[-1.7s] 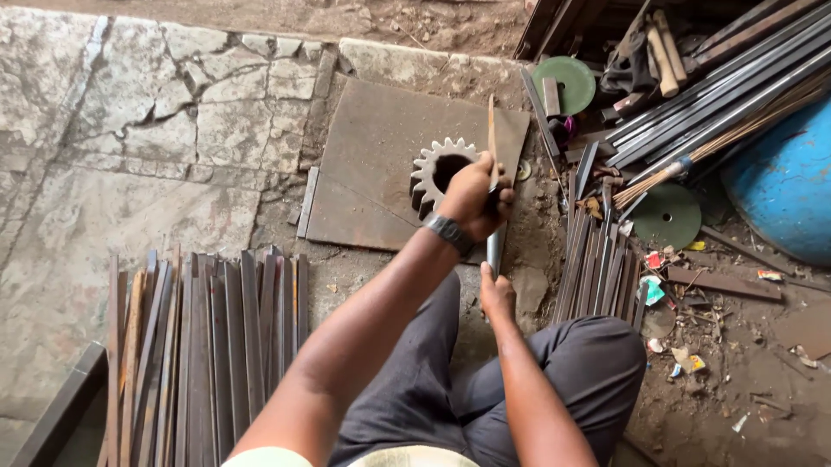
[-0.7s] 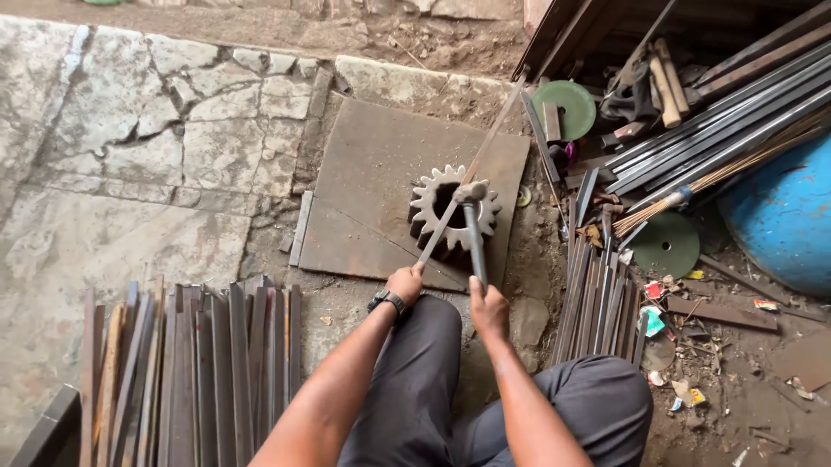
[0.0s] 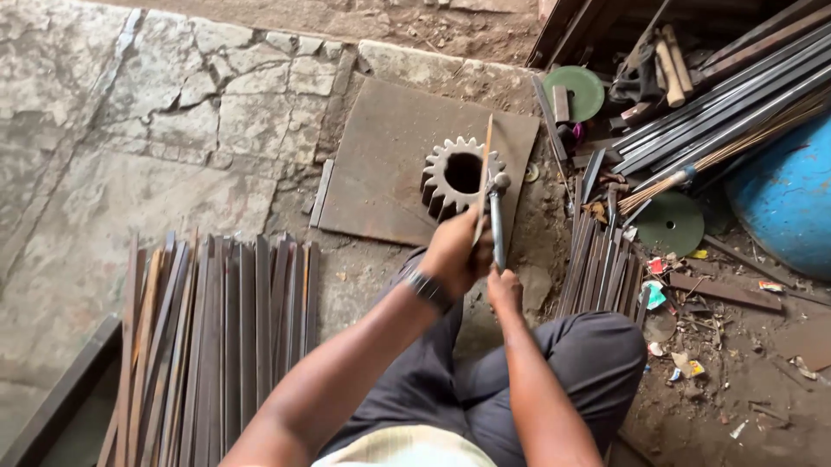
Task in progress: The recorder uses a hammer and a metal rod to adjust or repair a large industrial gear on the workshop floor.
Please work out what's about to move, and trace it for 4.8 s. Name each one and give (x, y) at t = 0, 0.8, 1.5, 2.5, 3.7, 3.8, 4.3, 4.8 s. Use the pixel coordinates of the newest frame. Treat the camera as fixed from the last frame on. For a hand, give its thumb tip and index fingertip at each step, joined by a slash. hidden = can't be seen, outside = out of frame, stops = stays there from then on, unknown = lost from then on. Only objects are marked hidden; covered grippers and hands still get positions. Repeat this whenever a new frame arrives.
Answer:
metal-handled hammer: (497, 218) (499, 216) (490, 188) (503, 249) (507, 239) (506, 240) (506, 246) (506, 248)
flat rusty metal strip: (483, 195) (473, 188) (415, 254) (512, 180) (532, 181) (531, 178) (522, 186) (518, 188)
left hand: (479, 201)/(480, 230) (473, 196)/(472, 219) (371, 306)/(371, 328) (512, 179)/(520, 200) (517, 175)/(539, 195) (517, 174)/(539, 191) (523, 186)/(529, 188) (517, 188)/(526, 198)
right hand: (490, 259)/(493, 281) (489, 263)/(488, 289) (486, 235)/(487, 253) (495, 257)/(498, 279) stops

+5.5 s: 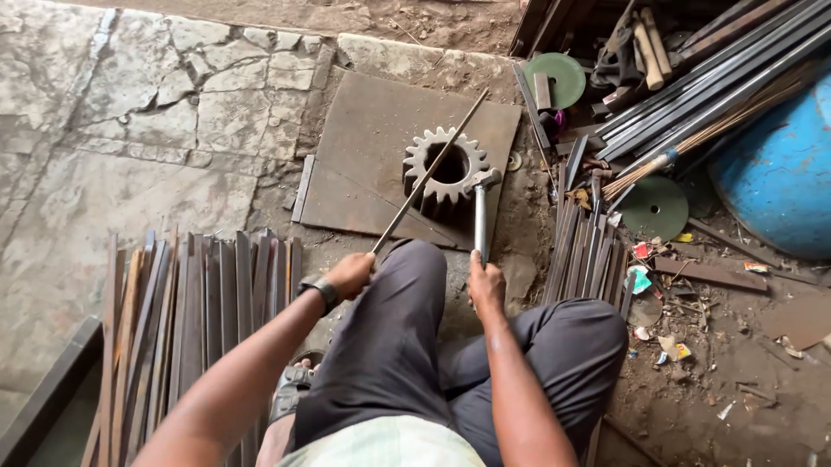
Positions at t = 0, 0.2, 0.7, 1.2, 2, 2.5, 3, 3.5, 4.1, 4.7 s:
metal-handled hammer: (480, 213) (472, 197) (465, 195) (475, 198) (471, 203) (484, 213) (475, 170) (459, 180) (464, 190) (474, 241)
flat rusty metal strip: (396, 221) (397, 222) (400, 220) (374, 259) (325, 127) (352, 273) (357, 287) (356, 294) (358, 295) (347, 279)
left hand: (372, 253)/(378, 272) (379, 249)/(371, 260) (382, 246)/(372, 254) (341, 335)/(352, 331) (222, 203)/(300, 221) (304, 343)/(297, 351) (305, 366)/(299, 371) (306, 370)/(300, 371) (301, 376)/(303, 359) (302, 352)/(296, 346)
right hand: (476, 252)/(470, 275) (470, 249)/(465, 271) (464, 240)/(466, 257) (471, 240)/(480, 256) (466, 243)/(473, 255) (478, 253)/(477, 273) (475, 237)/(474, 251) (463, 222)/(463, 241) (472, 228)/(475, 246) (454, 272)/(460, 287)

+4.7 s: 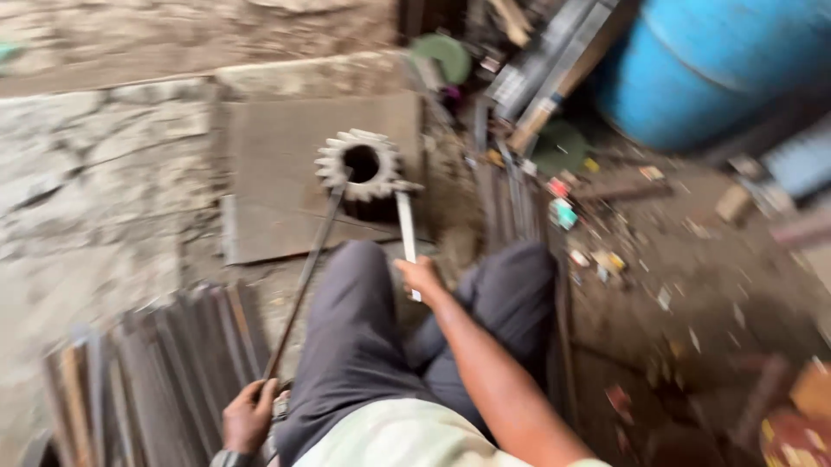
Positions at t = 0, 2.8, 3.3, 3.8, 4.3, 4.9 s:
metal-handled hammer: (406, 228) (341, 284) (341, 284) (341, 284) (341, 284) (406, 284)
flat rusty metal strip: hidden hidden outside outside outside (302, 304)
left hand: (273, 382)/(268, 380) (238, 423)/(224, 434) outside outside outside (251, 403)/(254, 424)

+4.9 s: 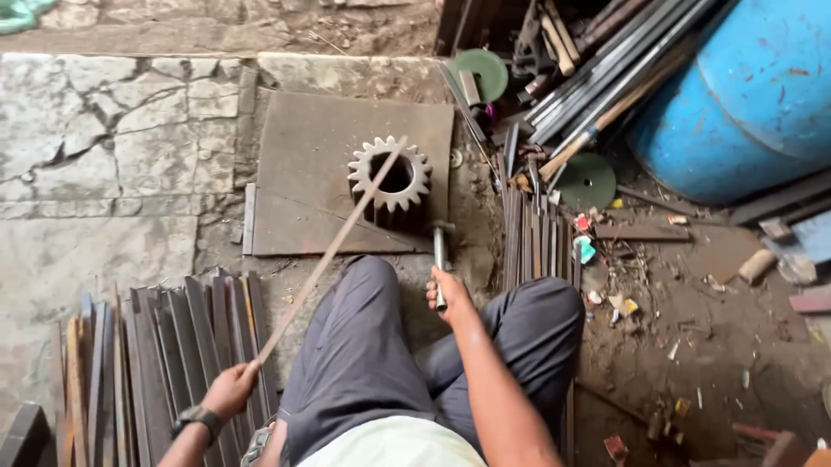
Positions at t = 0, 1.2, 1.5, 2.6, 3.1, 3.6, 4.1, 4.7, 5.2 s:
metal-handled hammer: (440, 259) (428, 150) (430, 191) (441, 234) (430, 205) (407, 163) (427, 193) (433, 219) (432, 192)
flat rusty metal strip: (318, 272) (335, 272) (334, 270) (420, 166) (361, 243) (362, 232) (373, 223) (427, 137) (365, 230)
left hand: (260, 361)/(259, 382) (271, 370)/(266, 372) (311, 317)/(317, 331) (411, 164)/(426, 164) (343, 275)/(351, 285) (346, 254)/(346, 269) (359, 254)/(362, 270) (426, 136)/(431, 147) (348, 258)/(349, 276)
right hand: (435, 269)/(435, 279) (442, 197)/(455, 175) (445, 238)/(460, 213) (443, 250)/(459, 222) (446, 259)/(450, 271) (424, 225)/(432, 240) (436, 243)/(445, 260) stops

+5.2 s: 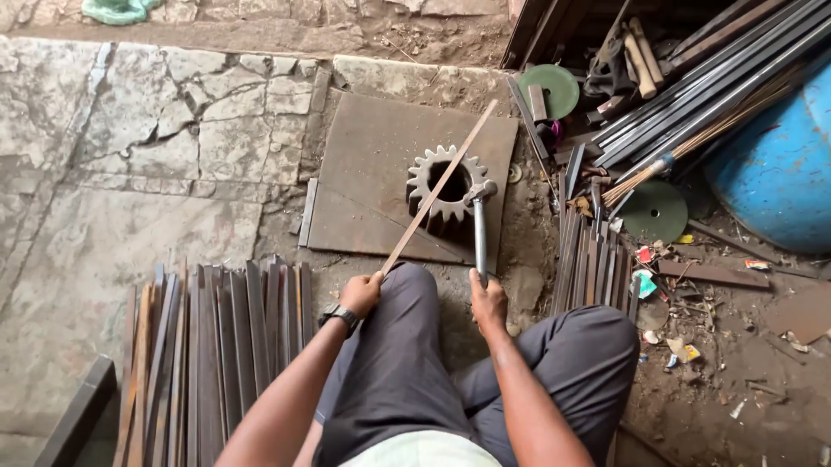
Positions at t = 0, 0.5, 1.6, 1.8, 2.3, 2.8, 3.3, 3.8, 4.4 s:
metal-handled hammer: (479, 228) (455, 208) (487, 249) (486, 253) (490, 228) (496, 184) (490, 219) (490, 248) (491, 246)
flat rusty metal strip: (401, 246) (404, 243) (471, 185) (472, 188) (408, 250) (392, 260) (381, 267) (484, 190) (481, 190)
left hand: (382, 273)/(379, 291) (386, 265)/(383, 276) (455, 164)/(478, 189) (456, 172)/(494, 182) (380, 283)/(383, 299) (339, 331)/(331, 358) (358, 310)/(360, 321) (468, 191)/(492, 204) (474, 196)/(492, 189)
right hand: (473, 270)/(473, 289) (461, 251)/(470, 266) (475, 268)/(482, 286) (475, 268)/(481, 286) (482, 270)/(486, 289) (484, 238)/(485, 252) (488, 257)/(494, 275) (482, 262)/(491, 282) (482, 262)/(488, 281)

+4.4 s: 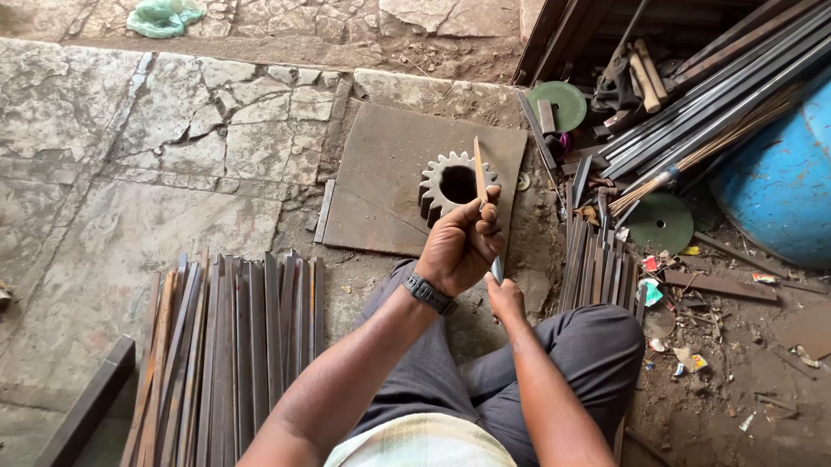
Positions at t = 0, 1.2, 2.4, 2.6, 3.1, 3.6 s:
metal-handled hammer: (496, 257) (494, 240) (530, 196) (501, 181) (506, 161) (509, 147)
flat rusty metal strip: (483, 192) outside (392, 282) (395, 278) (392, 280) (391, 283)
left hand: (477, 197)/(493, 191) (400, 205)/(400, 194) (340, 345)/(330, 352) (341, 342)/(330, 352) (340, 335)/(338, 361) (340, 332)/(339, 365)
right hand: (487, 272)/(492, 291) (493, 282)/(498, 300) (510, 258)/(506, 270) (495, 233)/(494, 250) (496, 215)/(494, 234) (497, 207)/(496, 220)

